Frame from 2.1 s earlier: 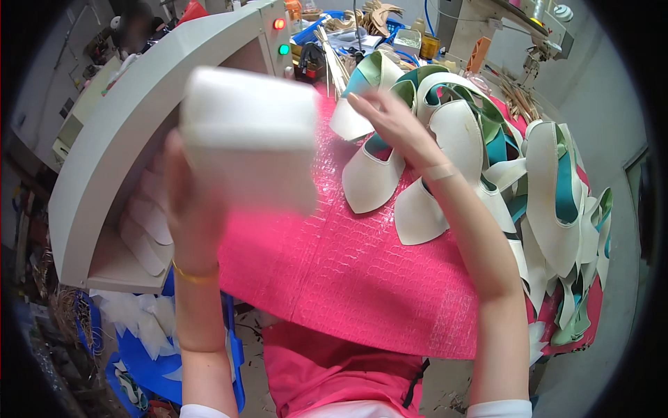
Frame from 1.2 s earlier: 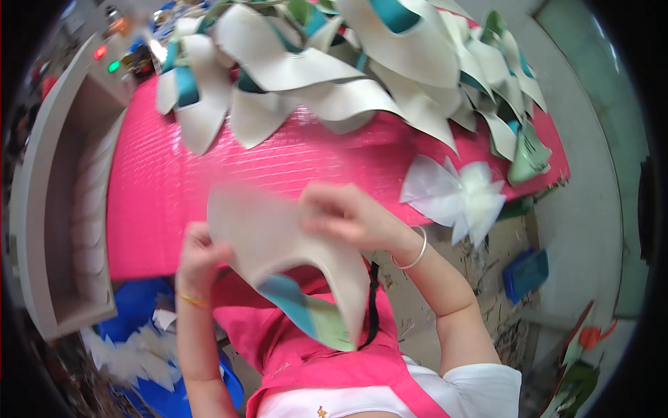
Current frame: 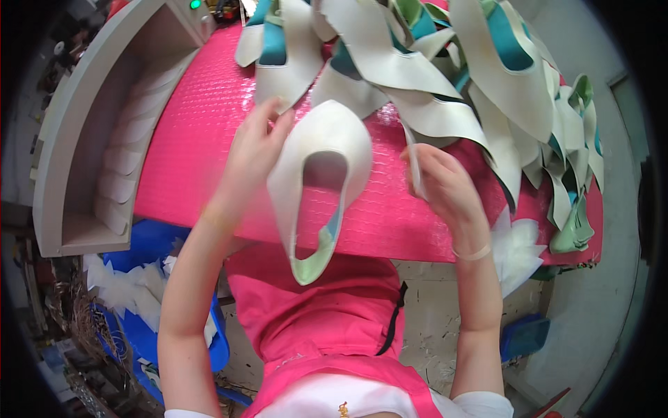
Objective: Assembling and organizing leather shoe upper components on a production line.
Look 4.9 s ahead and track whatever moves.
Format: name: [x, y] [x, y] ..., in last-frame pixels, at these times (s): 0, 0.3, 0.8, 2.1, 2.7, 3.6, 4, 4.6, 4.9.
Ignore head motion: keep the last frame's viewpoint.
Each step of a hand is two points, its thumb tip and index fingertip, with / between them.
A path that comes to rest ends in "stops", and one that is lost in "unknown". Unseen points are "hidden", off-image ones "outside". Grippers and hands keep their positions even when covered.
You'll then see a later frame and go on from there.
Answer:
cream shoe upper with teal and green lining: [322, 167] [290, 230] [272, 247] [249, 242] [188, 147] [178, 152] [215, 161] [199, 104] [198, 104]
translucent triangular toe stiffener: [413, 159] [342, 213] [294, 202] [248, 200] [190, 108] [175, 115] [223, 106] [186, 85] [185, 85]
white curved heel stiffener: hidden hidden hidden [130, 95] [149, 80] [135, 83] [266, 78] [206, 104] [205, 99]
left hand: [320, 151]/[322, 148] [279, 204]/[267, 178] [276, 204]/[274, 212] [196, 212]/[201, 208] [181, 64]/[176, 64] [134, 66]/[138, 48] [261, 230]/[251, 219] [181, 125]/[224, 109] [168, 120]/[228, 116]
right hand: [425, 151]/[412, 149] [350, 197]/[339, 210] [326, 193]/[330, 208] [302, 223]/[279, 208] [253, 128]/[235, 114] [174, 58]/[168, 86] [290, 51]/[282, 49] [243, 128]/[252, 83] [237, 122]/[249, 72]

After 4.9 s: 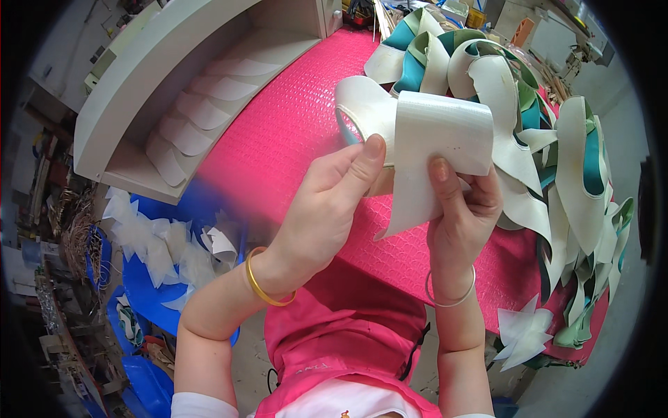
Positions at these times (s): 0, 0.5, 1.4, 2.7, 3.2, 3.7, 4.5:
cream shoe upper with teal and green lining: [369, 117] [415, 52] [420, 85] [393, 159] [387, 172] [330, 163] [325, 147]
translucent triangular toe stiffener: [360, 89] [371, 65] [388, 29] hidden hidden hidden hidden
white curved heel stiffener: [438, 144] [418, 125] [472, 149] [383, 201] [388, 211] [302, 190] [306, 194]
left hand: [373, 130]/[411, 154] [400, 59]/[413, 83] [422, 162]/[430, 144] [382, 221]/[377, 172] [360, 251]/[362, 250] [291, 173]/[315, 173] [288, 164]/[299, 179]
right hand: [432, 170]/[453, 130] [411, 186]/[482, 122] [457, 158]/[465, 148] [423, 161]/[418, 155] [424, 121]/[404, 147] [342, 201]/[336, 182] [343, 214]/[334, 224]

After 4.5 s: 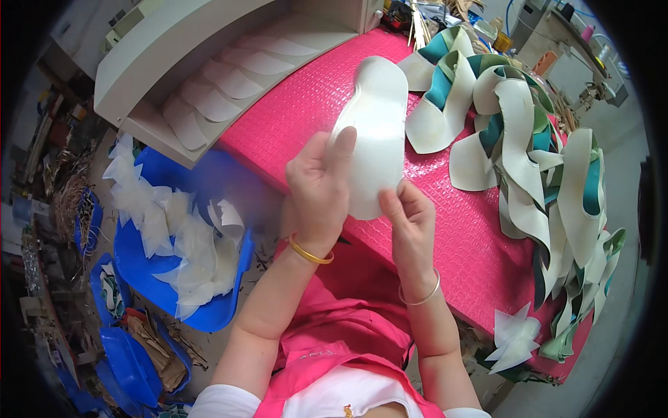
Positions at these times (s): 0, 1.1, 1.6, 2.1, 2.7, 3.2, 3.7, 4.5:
cream shoe upper with teal and green lining: [371, 131] [345, 121] [346, 173] [405, 126] [409, 151] [414, 178] [434, 160] [410, 137]
white curved heel stiffener: [374, 162] [332, 132] hidden hidden hidden hidden hidden hidden
left hand: [348, 135]/[350, 153] [350, 164]/[303, 131] [299, 138]/[314, 141] [330, 73]/[407, 82] [341, 88]/[389, 114] [327, 142]/[344, 149] [395, 152]/[416, 167] [417, 103]/[425, 112]
right hand: [385, 192]/[372, 202] [338, 157]/[342, 146] [382, 105]/[385, 128] [415, 125]/[428, 103] [465, 85]/[464, 96] [462, 95]/[457, 107] [453, 114]/[455, 115] [437, 118]/[446, 120]

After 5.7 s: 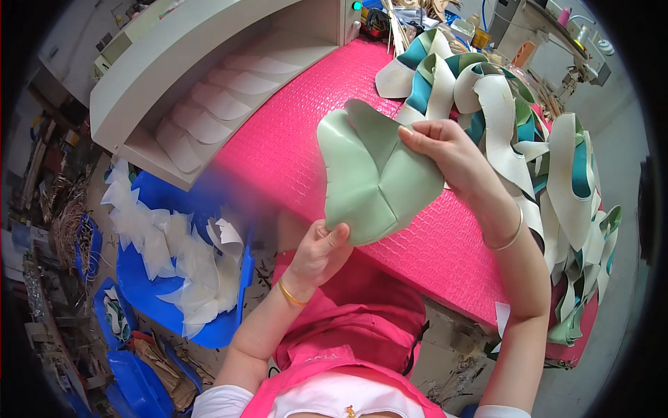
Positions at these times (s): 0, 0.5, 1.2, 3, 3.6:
cream shoe upper with teal and green lining: [376, 176] [383, 190] [372, 203] [367, 180] [369, 183]
left hand: [341, 228]/[361, 213] [325, 260]/[335, 244] [410, 237]/[406, 224] [378, 211]/[371, 207] [400, 236]/[406, 217]
right hand: [399, 128]/[392, 149] [449, 208]/[450, 203] [399, 179]/[374, 165] [405, 210]/[407, 199] [417, 204]/[413, 196]

